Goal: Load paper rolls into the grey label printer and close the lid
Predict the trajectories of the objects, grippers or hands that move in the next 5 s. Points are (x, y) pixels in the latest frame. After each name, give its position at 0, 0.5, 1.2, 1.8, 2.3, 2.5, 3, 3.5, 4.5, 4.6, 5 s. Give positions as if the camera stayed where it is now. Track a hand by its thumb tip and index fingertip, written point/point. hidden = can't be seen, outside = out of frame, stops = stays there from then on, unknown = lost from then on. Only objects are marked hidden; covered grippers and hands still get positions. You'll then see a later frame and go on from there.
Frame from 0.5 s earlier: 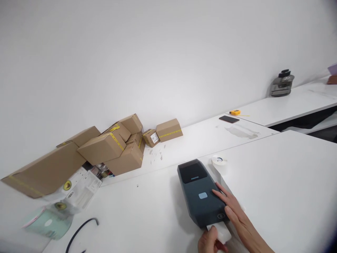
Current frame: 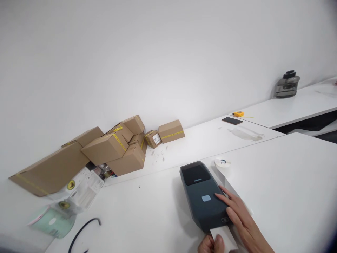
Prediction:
dark grey label printer: (204, 195) (202, 193) (204, 191) (199, 189) (200, 187) (201, 186) (200, 187) (202, 185) (201, 185) stops
small white paper roll with black core: hidden hidden (201, 191) (201, 191) (200, 191) (200, 192) (204, 186) (249, 186) (244, 185) stops
large white label roll: (223, 167) (223, 167) (223, 167) (223, 167) (223, 167) (223, 167) (223, 167) (223, 167) (221, 162) (212, 164) (199, 186)
right hand: (227, 209)/(216, 195) (211, 212)/(203, 202) (192, 148)/(188, 138) (181, 133)/(180, 131) (202, 188)/(200, 192) (200, 190)/(201, 193) (209, 191)/(202, 187) (251, 188)/(244, 182) (225, 167)/(211, 158) (219, 173)/(203, 163) (205, 197)/(193, 183)

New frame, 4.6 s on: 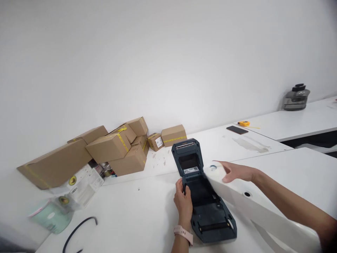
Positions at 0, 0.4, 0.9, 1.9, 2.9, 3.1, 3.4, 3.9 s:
dark grey label printer: (202, 193) (200, 195) (200, 194) (206, 205) stops
large white label roll: (215, 173) (200, 195) (198, 194) hidden hidden hidden hidden hidden
left hand: (186, 187)/(184, 179) (186, 188)/(187, 183) (186, 188)/(187, 183) (178, 202)/(175, 195) (193, 209)/(184, 201) (193, 209)/(185, 201) (194, 209)/(187, 200) (200, 240)/(196, 238)
right hand: (223, 183)/(206, 171) (206, 206)/(194, 191) (198, 205)/(190, 190) (220, 198)/(214, 187) (225, 206)/(219, 193) unknown

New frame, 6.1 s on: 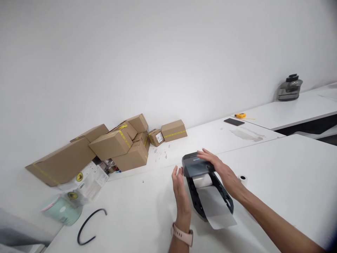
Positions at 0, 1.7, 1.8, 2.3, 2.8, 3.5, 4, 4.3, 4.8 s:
small white paper roll with black core: (243, 181) (243, 181) (243, 181) (243, 181) (243, 181) (243, 181) (210, 176) (202, 181) (204, 181)
large white label roll: (202, 181) (201, 179) (201, 180) (226, 154) (219, 158) (215, 160) stops
left hand: (176, 175)/(176, 167) (188, 172)/(183, 169) (187, 172)/(183, 170) (188, 171)/(183, 171) (188, 172)/(182, 171) (188, 171)/(183, 171) (189, 172)/(183, 171) (189, 172)/(183, 171) (192, 172)/(187, 169)
right hand: (213, 163)/(197, 156) (202, 189)/(195, 176) (204, 190)/(196, 178) (234, 164)/(209, 150) (222, 163)/(213, 152) (247, 175)/(235, 169) (216, 179)/(209, 175) (203, 185)/(201, 182) (193, 175)/(191, 170)

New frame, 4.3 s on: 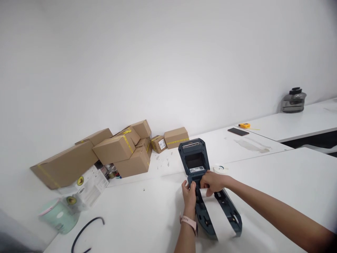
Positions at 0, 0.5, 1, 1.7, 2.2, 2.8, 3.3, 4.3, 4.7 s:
dark grey label printer: (207, 191) (207, 192) (208, 192) (208, 190) (210, 192) (212, 198) stops
left hand: (193, 181)/(187, 180) (196, 182)/(191, 179) (216, 214)/(218, 210) (225, 232)/(232, 231) unknown
right hand: (208, 197)/(206, 193) (197, 185)/(195, 180) (206, 199)/(204, 194) (200, 142)/(197, 140) (207, 149)/(201, 149) (230, 211)/(220, 200) (231, 214)/(223, 207) (230, 209)/(234, 194) (232, 211)/(230, 196)

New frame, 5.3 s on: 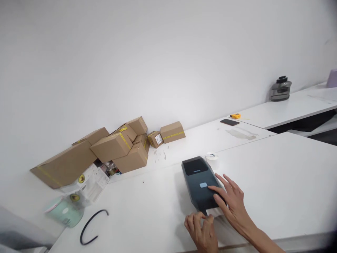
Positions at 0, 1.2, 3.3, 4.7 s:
dark grey label printer: (203, 184) (200, 179) stops
small white paper roll with black core: hidden (198, 178) (192, 146) (228, 175)
right hand: (216, 194)/(208, 187) (199, 157)/(197, 144) (193, 149)/(187, 144) (226, 162)/(222, 157)

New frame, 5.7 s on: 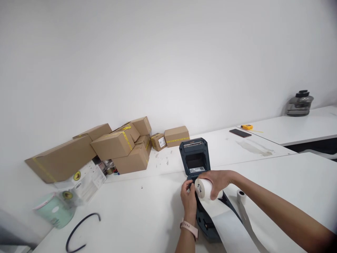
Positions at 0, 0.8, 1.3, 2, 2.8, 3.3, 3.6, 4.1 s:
dark grey label printer: (206, 193) (208, 193) (207, 193) (212, 200) (211, 201) stops
left hand: (192, 185)/(192, 181) (193, 183)/(193, 181) (193, 183)/(193, 181) (195, 202)/(184, 194) (203, 213)/(189, 203) (203, 212)/(191, 202) (206, 237)/(197, 229) (227, 243)/outside
right hand: (215, 202)/(201, 185) (207, 205)/(196, 188) (200, 134)/(195, 135) (233, 210)/(224, 205) (234, 213)/(231, 200) (233, 211)/(229, 200) (236, 215)/(232, 197) (230, 220)/(220, 205)

